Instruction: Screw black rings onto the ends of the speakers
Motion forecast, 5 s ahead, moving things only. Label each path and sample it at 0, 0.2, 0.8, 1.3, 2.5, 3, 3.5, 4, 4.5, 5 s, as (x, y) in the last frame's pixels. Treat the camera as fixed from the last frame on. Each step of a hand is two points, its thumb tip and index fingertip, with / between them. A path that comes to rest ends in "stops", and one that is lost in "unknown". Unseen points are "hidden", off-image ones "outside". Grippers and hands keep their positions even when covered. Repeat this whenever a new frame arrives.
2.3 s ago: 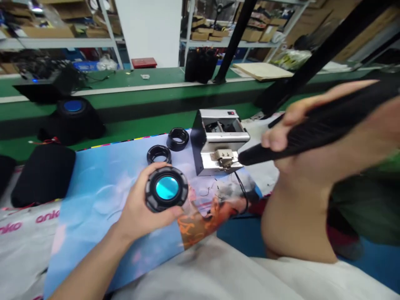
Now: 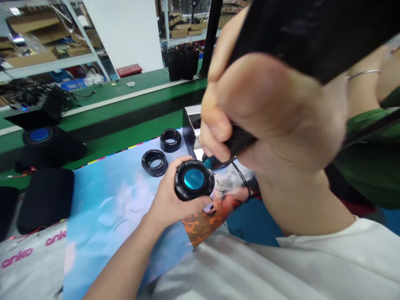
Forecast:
black electric screwdriver: hidden (300, 72) (306, 88) (308, 94) hidden hidden hidden (275, 97) hidden hidden
black speaker with blue end: (194, 180) (195, 180) (194, 179) (194, 179) (194, 177) (190, 176) (186, 176) (194, 178) stops
left hand: (213, 197)/(192, 158) (211, 199)/(191, 159) (213, 202)/(190, 159) (216, 209)/(190, 159) (211, 206)/(191, 156) unknown

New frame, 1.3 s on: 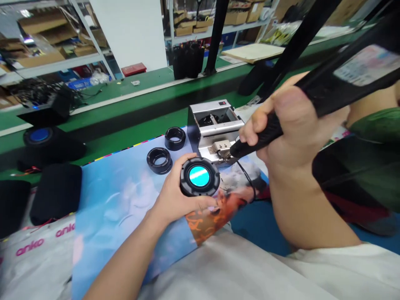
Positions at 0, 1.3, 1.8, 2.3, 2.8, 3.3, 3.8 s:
black electric screwdriver: (319, 92) hidden hidden hidden (284, 95) hidden hidden
black speaker with blue end: (199, 177) (198, 175) (195, 174) (191, 174) (199, 176) stops

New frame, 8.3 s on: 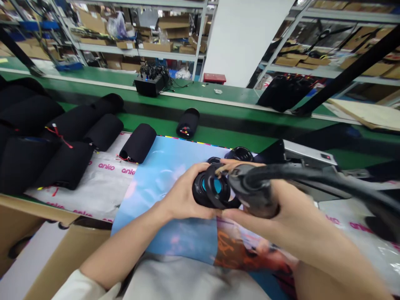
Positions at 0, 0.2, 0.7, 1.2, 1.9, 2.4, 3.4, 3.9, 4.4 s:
black electric screwdriver: (253, 192) (234, 194) (241, 192) (238, 195) (245, 198) (330, 201) (248, 203) (253, 202) outside
black speaker with blue end: (209, 187) (206, 188) (210, 189) (208, 190) (212, 188) (211, 194) (212, 200) (212, 194) (258, 207)
black plastic ring: (217, 185) (209, 188) (211, 189) (209, 190) (213, 188) (210, 194) (209, 200) (210, 194) (254, 207)
left hand: (222, 220)/(213, 169) (223, 223)/(212, 165) (226, 228)/(210, 166) (222, 228)/(209, 163) (225, 221)/(211, 165) (229, 226)/(213, 171) (224, 246)/(219, 178) (220, 227)/(215, 172) (268, 240)/(264, 184)
right hand: (225, 205)/(223, 169) (217, 207)/(211, 172) (217, 208)/(218, 174) (218, 204)/(217, 177) (217, 202)/(228, 189) (293, 195)/(289, 176) (223, 222)/(219, 182) (232, 211)/(226, 179) unknown

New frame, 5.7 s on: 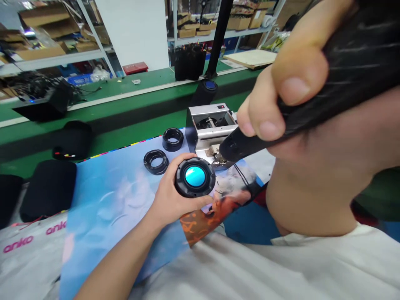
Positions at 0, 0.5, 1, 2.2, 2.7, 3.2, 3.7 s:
black electric screwdriver: hidden hidden hidden hidden hidden (285, 122) (259, 112)

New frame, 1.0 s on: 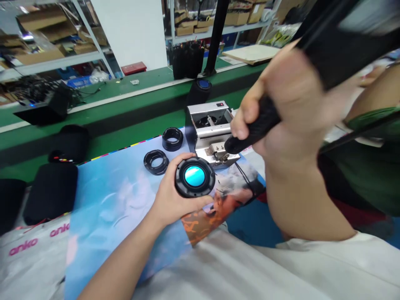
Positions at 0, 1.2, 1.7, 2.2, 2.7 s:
black electric screwdriver: hidden hidden hidden (281, 120) (256, 109)

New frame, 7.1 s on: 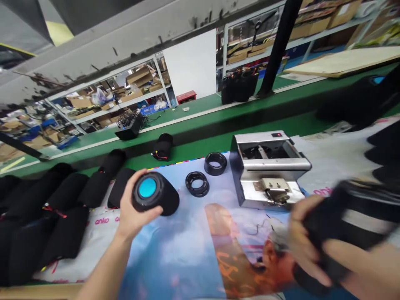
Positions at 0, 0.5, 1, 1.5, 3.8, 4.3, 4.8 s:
black electric screwdriver: (344, 233) (196, 181) (212, 192) (194, 205) hidden hidden hidden
black speaker with blue end: (153, 192) (175, 218) (177, 215) (174, 217) (172, 219) (176, 223) (174, 222)
black plastic ring: (197, 183) (192, 185) (186, 188) (174, 216) hidden hidden hidden
left hand: (164, 203)/(144, 171) (190, 243)/(165, 197) (190, 241)/(166, 191) (189, 245)/(156, 185) (192, 263)/(156, 191) (196, 267)/(159, 195) (190, 267)/(160, 193)
right hand: (314, 242)/(298, 225) (192, 194)/(193, 178) (182, 203)/(194, 172) (179, 223)/(181, 193) unknown

